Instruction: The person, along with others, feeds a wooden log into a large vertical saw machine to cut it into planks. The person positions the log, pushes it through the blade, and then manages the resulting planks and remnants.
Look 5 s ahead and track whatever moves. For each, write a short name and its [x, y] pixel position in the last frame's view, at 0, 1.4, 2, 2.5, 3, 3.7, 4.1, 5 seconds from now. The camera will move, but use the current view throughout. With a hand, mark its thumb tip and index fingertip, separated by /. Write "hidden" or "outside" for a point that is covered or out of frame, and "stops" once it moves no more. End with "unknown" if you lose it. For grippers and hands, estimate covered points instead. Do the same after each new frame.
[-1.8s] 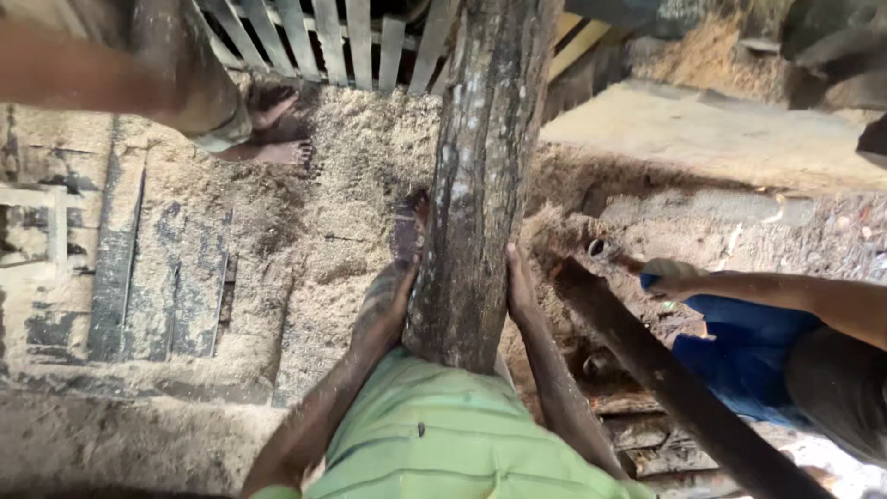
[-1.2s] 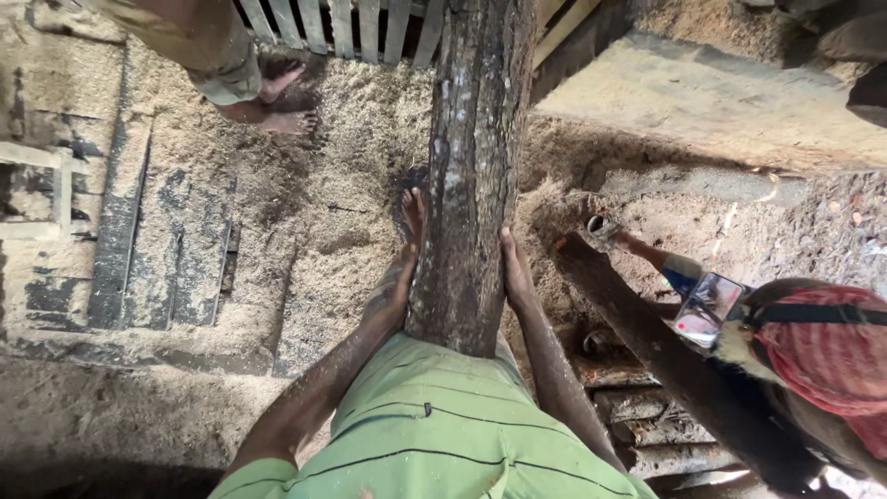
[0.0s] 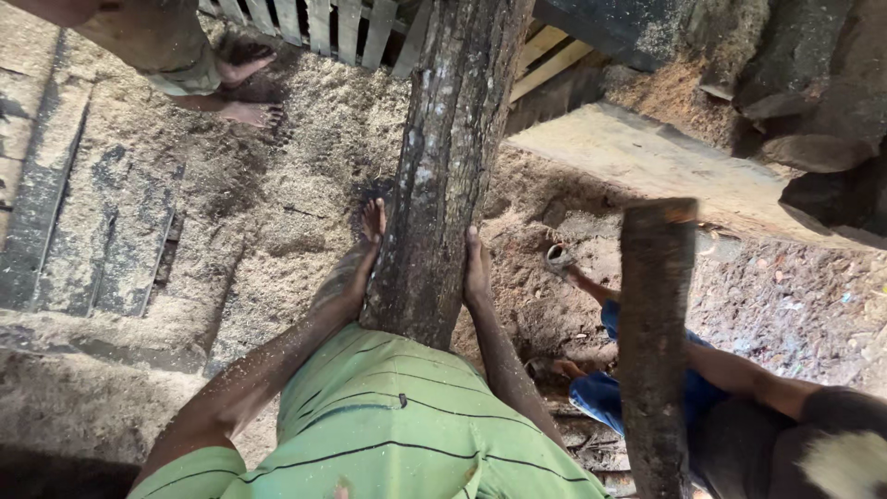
rough bark-covered log: [443, 173] [551, 1] outside outside outside outside outside outside
left hand: [374, 243]/[388, 249] [478, 79]/[491, 98] outside outside outside outside [424, 41]/[430, 62] [365, 99]/[360, 126]
right hand: [478, 235]/[472, 229] [594, 55]/[561, 64] outside outside outside outside outside [641, 29]/[645, 14]

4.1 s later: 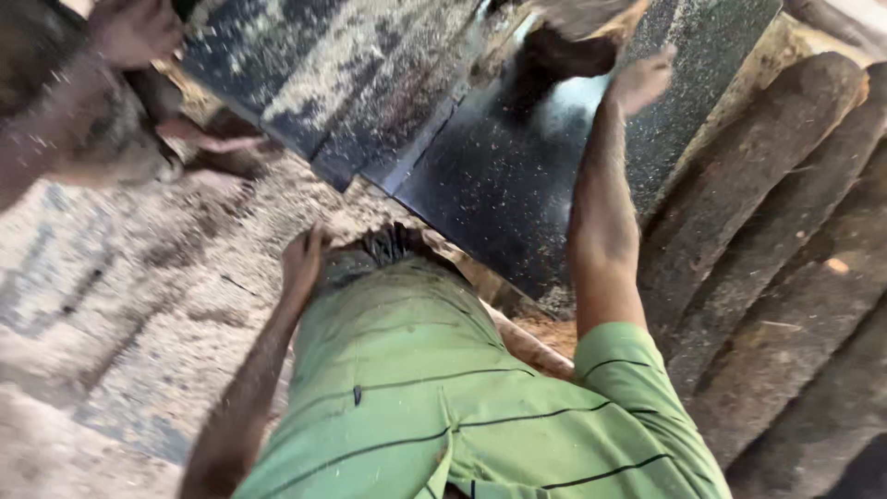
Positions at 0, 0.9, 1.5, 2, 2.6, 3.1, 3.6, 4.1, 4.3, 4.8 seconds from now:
rough bark-covered log: [575, 17] [575, 17] [470, 275] [396, 249] [246, 333] [267, 295] [339, 247] [383, 198] [386, 196] hidden
left hand: [318, 229]/[323, 241] [233, 269]/[229, 279] [395, 372]/[400, 356] [311, 395]/[297, 356] outside/[87, 484] [115, 487]/[121, 376] [237, 384]/[233, 299] [334, 264]/[339, 207] [358, 236]/[360, 176] [310, 248]/[307, 221]
right hand: [670, 47]/[652, 56] [482, 309]/[489, 297] [418, 437]/[450, 431] [331, 476]/[356, 458] [133, 479]/[199, 441] [167, 404]/[231, 375] [278, 318]/[323, 297] [369, 219]/[403, 203] [390, 197]/[419, 183] [418, 189]/[430, 174]

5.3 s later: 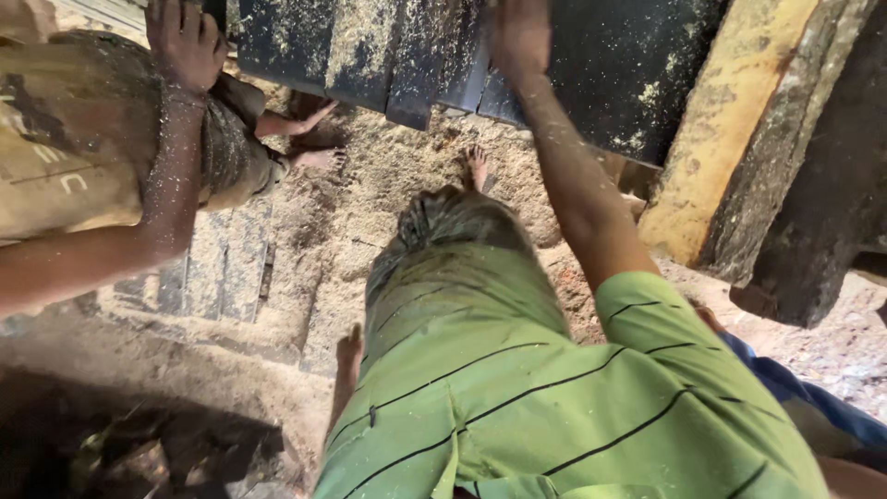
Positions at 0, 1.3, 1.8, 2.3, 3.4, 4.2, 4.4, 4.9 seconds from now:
rough bark-covered log: hidden [393, 294] [396, 234] [427, 117] hidden hidden hidden hidden
thick split log with yellow sawn face: [755, 139] [755, 139] [755, 139] [755, 139] [755, 139] [570, 115] [536, 132] [518, 153]
left hand: [357, 306]/[360, 331] [352, 414]/[359, 399] [364, 348]/[372, 341] [376, 287]/[381, 240] [557, 124]/[553, 108] [518, 199]/[544, 231] [474, 225]/[497, 235] [430, 275]/[461, 248]
right hand: [498, 1]/outside [362, 412]/[381, 381] [380, 322]/[408, 282] [406, 191]/[437, 144] [714, 268]/[699, 258] [582, 275]/[635, 266] [604, 266]/[609, 251] [561, 227]/[523, 204]

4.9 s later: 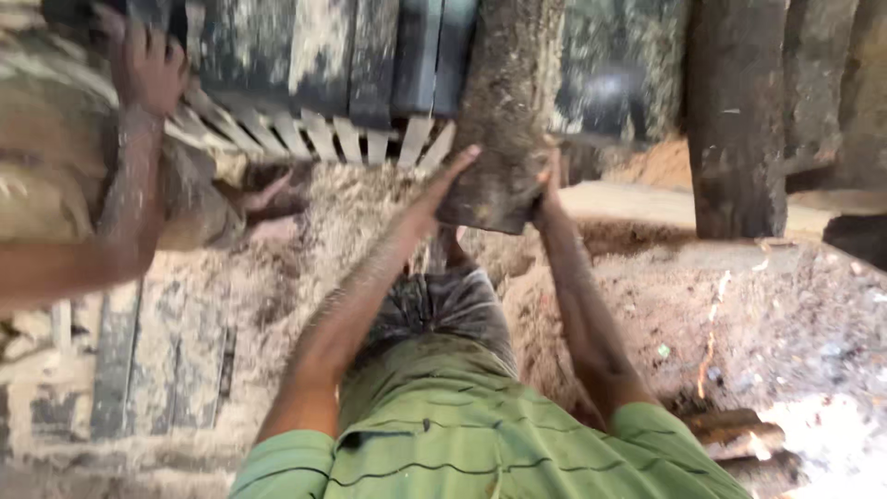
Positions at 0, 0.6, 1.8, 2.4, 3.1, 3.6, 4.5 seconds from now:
thick split log with yellow sawn face: [506, 118] [432, 264] [448, 235] [461, 174] [495, 45] outside outside
left hand: [475, 146]/[485, 156] [379, 395]/[379, 375] [402, 357]/[396, 331] [422, 291]/[411, 265] [454, 132]/[444, 125] outside outside
right hand: [558, 149]/[520, 149] [461, 370]/[437, 363] [481, 330]/[456, 325] [506, 259]/[486, 254] [548, 102]/[528, 109] outside outside

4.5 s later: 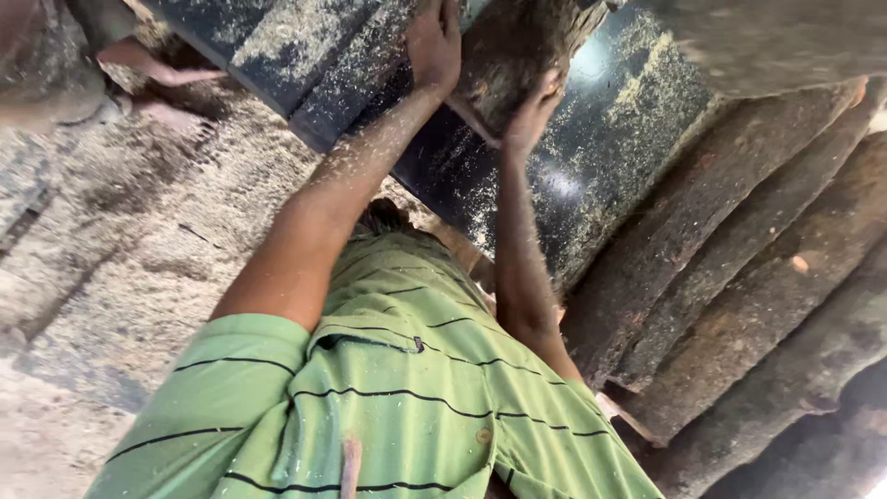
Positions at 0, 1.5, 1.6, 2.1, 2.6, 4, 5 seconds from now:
thick split log with yellow sawn face: [516, 62] [498, 232] [484, 252] [350, 312] [188, 384] [280, 268] [422, 200]
left hand: [452, 3]/[453, 2] [143, 295]/[128, 281] [184, 276]/[172, 261] [254, 317]/[238, 351] [36, 448]/[51, 482] [149, 308]/[137, 356] [308, 246]/[306, 208]
right hand: [550, 76]/[565, 80] [492, 189]/[563, 191] [454, 208]/[537, 212] [418, 331]/[445, 318] [288, 315]/[336, 289] [380, 194]/[407, 182] [424, 228]/[437, 204]

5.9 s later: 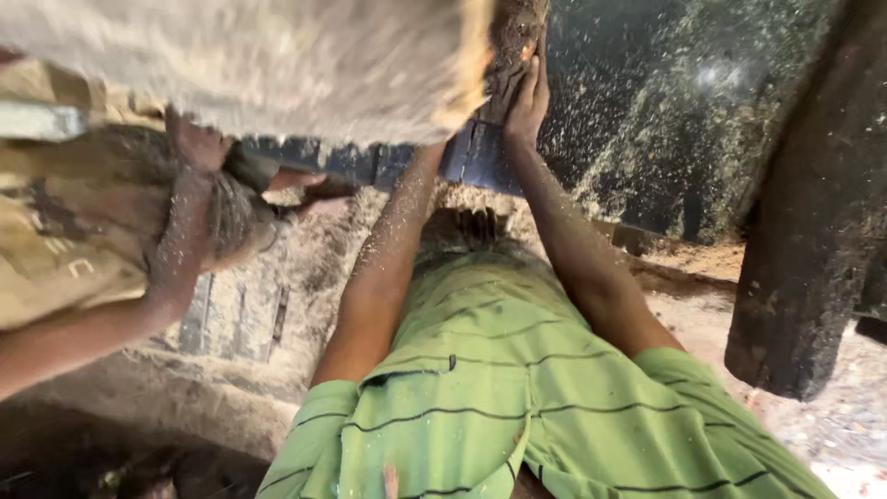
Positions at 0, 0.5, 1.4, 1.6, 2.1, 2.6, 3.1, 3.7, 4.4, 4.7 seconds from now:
thick split log with yellow sawn face: [510, 55] hidden hidden [549, 150] [535, 282] [495, 352] [458, 394] [478, 338] [533, 192] [562, 97]
left hand: [440, 35]/[432, 37] [437, 116]/[436, 97] [357, 325]/[346, 339] [366, 297]/[356, 283] [460, 356]/[471, 334] [458, 430]/[458, 398] [428, 480]/[434, 459] [445, 417]/[441, 398] [496, 274]/[494, 267] [527, 201]/[491, 169]

